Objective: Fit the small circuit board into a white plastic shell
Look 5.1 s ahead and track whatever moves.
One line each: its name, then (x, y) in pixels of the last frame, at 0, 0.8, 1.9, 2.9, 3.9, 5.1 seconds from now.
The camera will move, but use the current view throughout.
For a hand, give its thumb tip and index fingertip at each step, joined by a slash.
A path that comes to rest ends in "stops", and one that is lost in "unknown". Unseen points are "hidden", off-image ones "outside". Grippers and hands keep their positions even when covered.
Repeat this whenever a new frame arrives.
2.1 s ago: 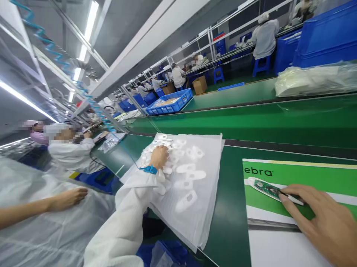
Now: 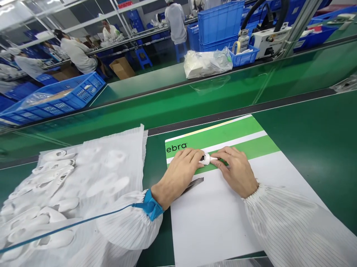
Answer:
green circuit board in white base shell: (209, 159) (206, 162) hidden (202, 161) (201, 166) (200, 174)
white plastic shell cover with window: (203, 158) (203, 161) (207, 161) (200, 159) (199, 166) (199, 175)
left hand: (202, 163)/(205, 156) (204, 166)/(209, 157) (213, 167)/(210, 161) (211, 164)/(204, 158) (196, 171)/(199, 160) (199, 177)/(201, 171)
right hand: (213, 159)/(211, 158) (216, 160)/(212, 158) (206, 165)/(201, 157) (206, 163)/(202, 155) (210, 172)/(206, 161) (208, 178)/(203, 169)

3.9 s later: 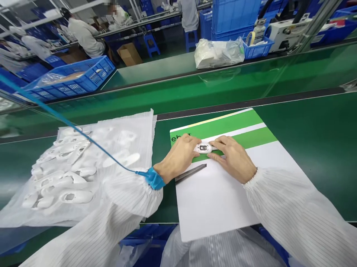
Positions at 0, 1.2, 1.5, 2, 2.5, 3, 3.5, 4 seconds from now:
white plastic shell cover with window: (202, 148) (202, 155) (203, 155) (204, 155) (203, 153) (201, 153) (205, 156) (203, 155)
left hand: (199, 153)/(202, 144) (201, 156)/(203, 152) (202, 158)/(206, 152) (196, 158)/(204, 150) (198, 159)/(205, 152) (198, 155)/(200, 152) (210, 135)/(210, 135) (208, 133)/(205, 142)
right hand: (211, 154)/(208, 145) (209, 157)/(205, 150) (205, 158)/(204, 149) (205, 159)/(205, 148) (206, 160)/(203, 148) (212, 149)/(205, 151) (206, 159)/(207, 150) (207, 159)/(206, 150)

